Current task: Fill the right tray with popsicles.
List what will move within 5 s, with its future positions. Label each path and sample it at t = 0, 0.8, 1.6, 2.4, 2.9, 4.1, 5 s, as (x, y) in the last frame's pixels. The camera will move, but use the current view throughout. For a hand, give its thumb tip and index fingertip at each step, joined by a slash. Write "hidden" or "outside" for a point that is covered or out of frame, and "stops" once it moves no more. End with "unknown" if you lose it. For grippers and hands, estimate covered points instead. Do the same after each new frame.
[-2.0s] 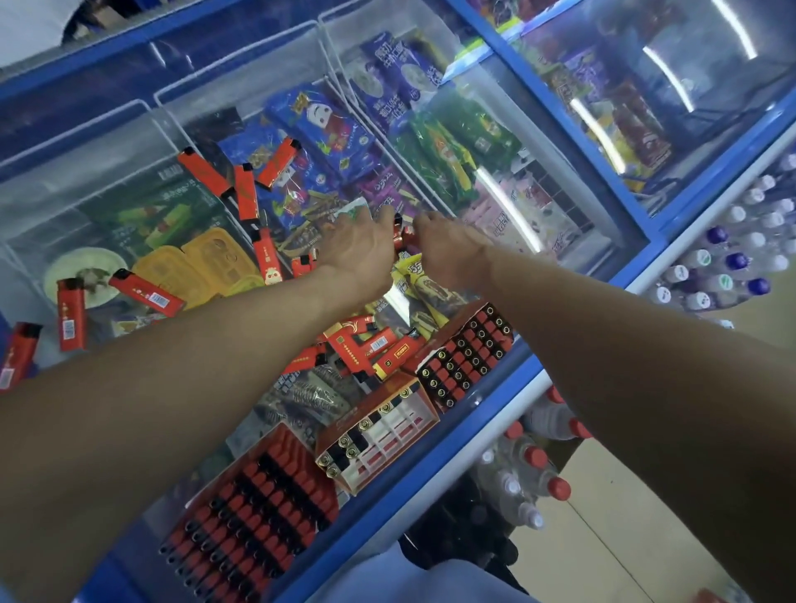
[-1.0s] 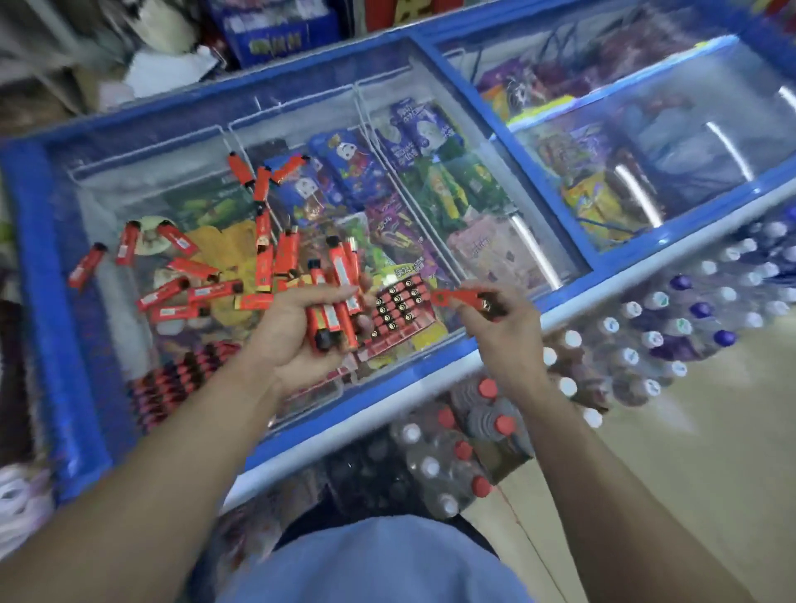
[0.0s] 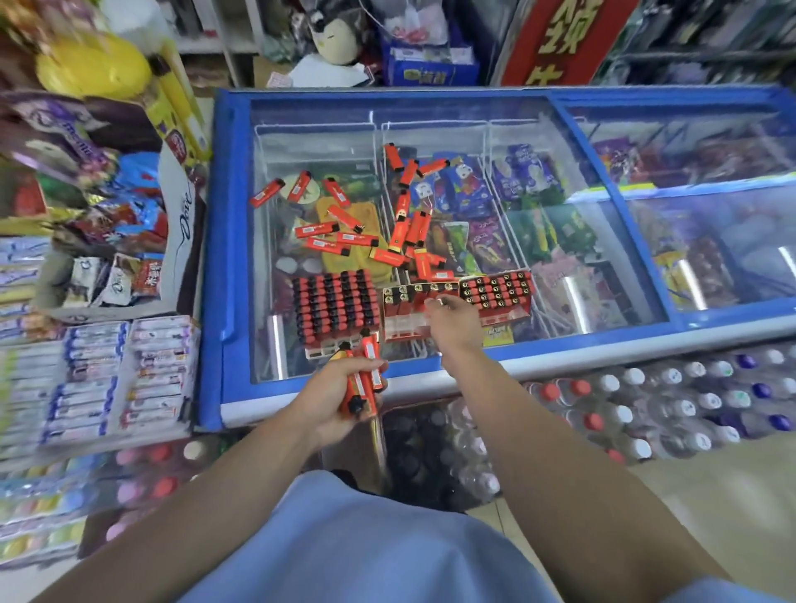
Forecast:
bunch of red lighters: (362, 379) (370, 372) (383, 372) (369, 377) (371, 380) (360, 393) (352, 380)
red lighter: (437, 302) (435, 349) (440, 311) (432, 297) hidden hidden hidden
red lighter: hidden hidden hidden hidden (407, 338) (401, 343) (392, 314)
left hand: (384, 364)/(386, 367) (391, 356)/(393, 357) (405, 356)/(405, 357) (396, 361)/(394, 361) (397, 368)/(394, 364) (381, 375)/(389, 363) (365, 367)/(368, 358)
right hand: (432, 301)/(434, 296) (431, 329)/(427, 324) (440, 307)/(439, 309) (430, 283)/(439, 303) (408, 321)/(407, 314) (406, 318)/(408, 325) (392, 306)/(398, 315)

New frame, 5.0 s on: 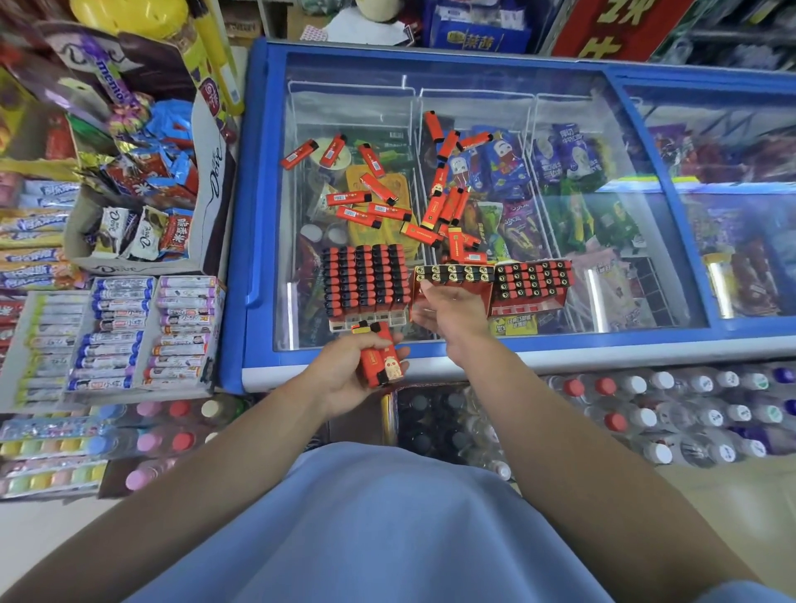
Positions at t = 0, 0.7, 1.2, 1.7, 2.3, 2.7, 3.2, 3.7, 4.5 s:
bunch of red lighters: (378, 358) (362, 366) (434, 358) (479, 361) (497, 377) (453, 392) (350, 394) (325, 361) (386, 356)
red lighter with cartoon print: hidden (402, 330) (547, 309) (578, 295) (582, 298) hidden hidden hidden hidden
red lighter: hidden hidden hidden hidden hidden (483, 332) (374, 311) hidden hidden
left hand: (393, 346)/(396, 337) (393, 350)/(390, 347) (463, 358)/(465, 347) (496, 344)/(503, 349) (515, 361)/(516, 360) (467, 364)/(471, 368) (356, 364)/(359, 360) (342, 341)/(348, 335) (405, 323)/(410, 331)
right hand: (423, 285)/(428, 295) (408, 306)/(416, 312) (548, 318)/(554, 310) (582, 297)/(585, 292) (584, 303)/(584, 293) (495, 328)/(496, 319) (377, 315)/(374, 304) (355, 308)/(355, 287) (478, 306)/(480, 303)

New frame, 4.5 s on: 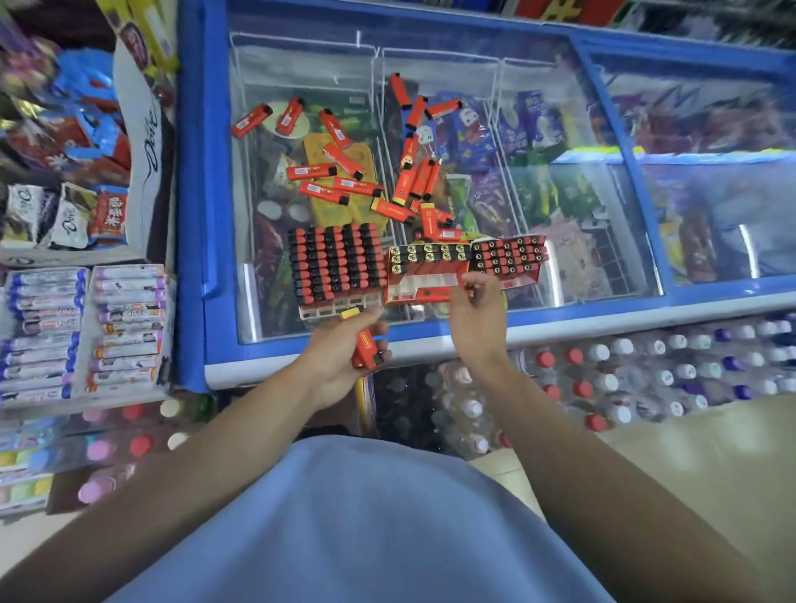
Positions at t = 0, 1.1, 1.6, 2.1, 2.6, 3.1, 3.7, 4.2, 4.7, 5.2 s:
bunch of red lighters: (364, 344) (365, 334) (367, 341) (380, 342) (421, 343) (440, 352) (460, 333) (445, 271) hidden hidden
red lighter: (443, 295) (418, 280) hidden hidden hidden hidden hidden hidden hidden hidden
red lighter with yellow end: hidden (380, 325) (437, 315) (477, 298) (552, 272) (546, 265) hidden hidden hidden hidden
small bunch of red lighters: hidden hidden hidden hidden hidden hidden hidden hidden (448, 216) (427, 220)
left hand: (383, 308)/(388, 316) (377, 316)/(384, 315) (371, 313)/(394, 316) (400, 315)/(405, 316) (436, 329)/(433, 325) (451, 344)/(443, 342) (469, 345)/(454, 338) (412, 328)/(406, 257) (404, 261)/(411, 230) (404, 227)/(411, 157)
right hand: (457, 286)/(459, 283) (403, 250)/(410, 285) (431, 292)/(425, 303) (467, 296)/(470, 292) (554, 271)/(555, 269) (554, 269)/(548, 258) (457, 337)/(457, 333) (446, 273)/(441, 262) (447, 253)/(444, 246) (428, 242)/(437, 194)

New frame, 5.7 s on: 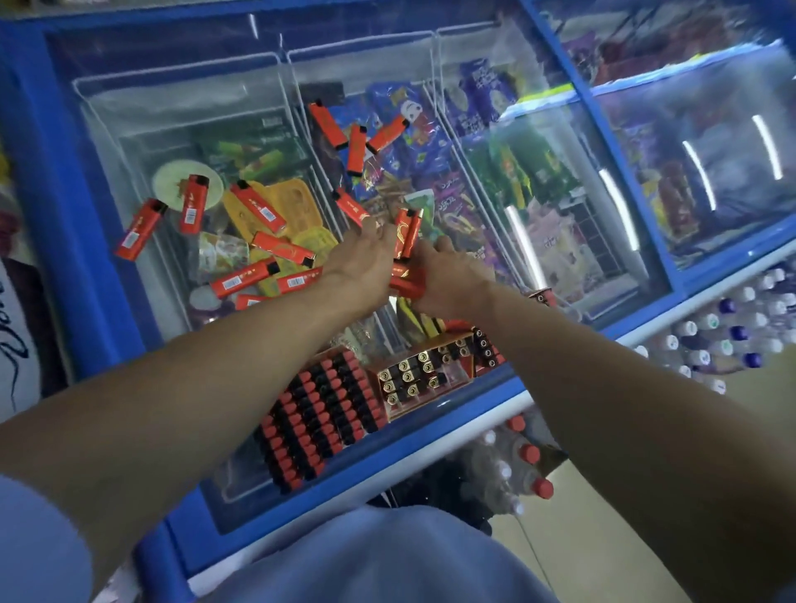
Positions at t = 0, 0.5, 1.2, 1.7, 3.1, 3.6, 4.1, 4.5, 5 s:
handful of red lighters: (405, 234) (403, 233) (388, 218) (350, 181) (411, 505) outside (310, 579) (289, 573) (303, 564)
small bunch of red lighters: (405, 281) (413, 282) (446, 295) (448, 286) hidden hidden hidden hidden hidden
red lighter: hidden hidden hidden hidden hidden (449, 488) (352, 453) (340, 455) hidden
left hand: (372, 289)/(385, 226) (371, 240)/(366, 189) (401, 233)/(362, 207) (361, 202)/(327, 199) (419, 452)/(426, 430) (398, 571)/(396, 517) (319, 543)/(328, 517) (297, 541)/(310, 517) (316, 530)/(328, 494)
right hand: (407, 300)/(416, 251) (430, 283)/(422, 264) (461, 307)/(459, 290) (447, 302)/(461, 280) (400, 453)/(444, 505) (419, 476)/(431, 496) (361, 449)/(359, 450) (338, 455)/(345, 453) (313, 574)/(328, 547)

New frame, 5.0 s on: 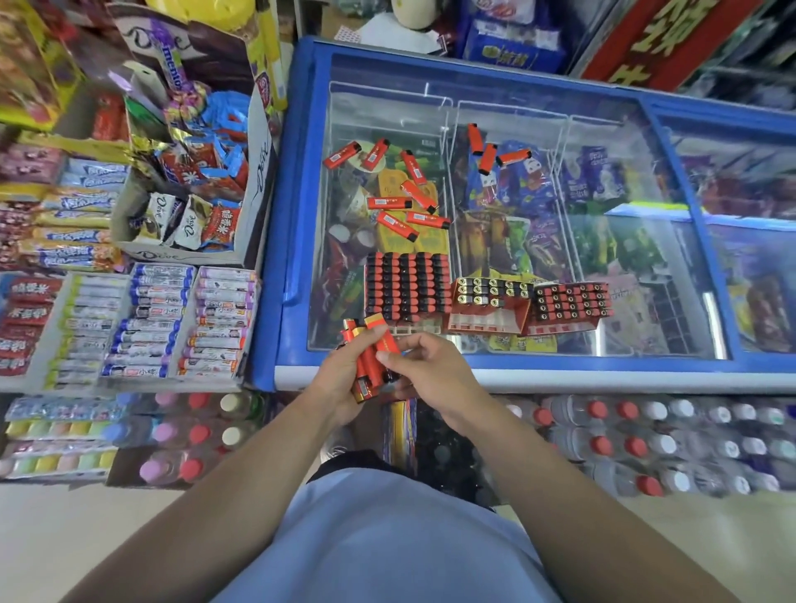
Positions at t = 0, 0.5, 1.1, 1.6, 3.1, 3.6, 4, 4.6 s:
handful of red lighters: (368, 359) (408, 370) (439, 376) (482, 381) (456, 381) (439, 382) (436, 379) (406, 379)
red lighter with yellow end: (383, 338) (456, 346) (504, 346) (555, 333) hidden hidden hidden hidden
red lighter: hidden hidden hidden hidden (529, 346) (508, 314) (515, 310) hidden
left hand: (392, 327)/(394, 339) (433, 353)/(424, 355) (470, 358)/(452, 358) (511, 364)/(493, 365) (478, 354)/(472, 361) (453, 359)/(451, 359) (454, 354)/(450, 354) (426, 355)/(422, 358)
right hand: (378, 354)/(389, 354) (460, 342)/(462, 339) (504, 340)/(507, 346) (566, 337)/(565, 327) (530, 348)/(533, 343) (514, 309)/(506, 301) (512, 298)/(519, 311) (457, 339)/(459, 337)

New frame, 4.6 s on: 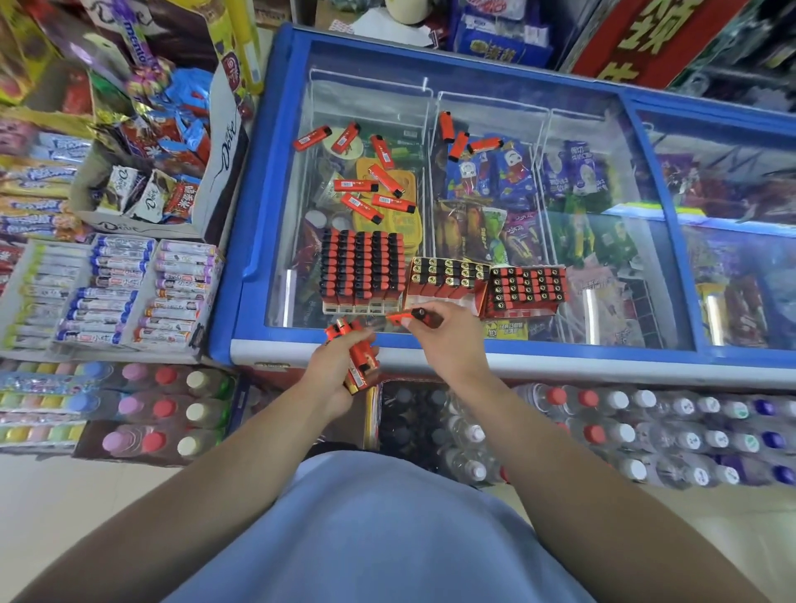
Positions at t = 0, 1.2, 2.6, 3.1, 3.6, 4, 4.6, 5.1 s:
handful of red lighters: (356, 354) (421, 371) (316, 367) (337, 365) (365, 357) (371, 357) (371, 352) (420, 362)
red lighter: (412, 317) (524, 307) hidden hidden hidden hidden hidden hidden
red lighter: hidden hidden hidden (376, 338) (484, 297) (468, 287) hidden hidden
red lighter: hidden hidden hidden hidden hidden hidden (439, 335) (521, 324)
left hand: (376, 331)/(374, 335) (436, 357)/(439, 348) (334, 354)/(341, 348) (366, 342)/(371, 345) (380, 355)/(393, 337) (404, 349)/(401, 345) (401, 346)/(392, 342) (441, 346)/(437, 348)
right hand: (406, 315)/(410, 314) (532, 308)/(527, 305) (385, 301)/(380, 287) (383, 324)/(389, 322) (487, 293)/(489, 285) (461, 289)/(463, 281) (443, 324)/(453, 319) (518, 322)/(525, 314)

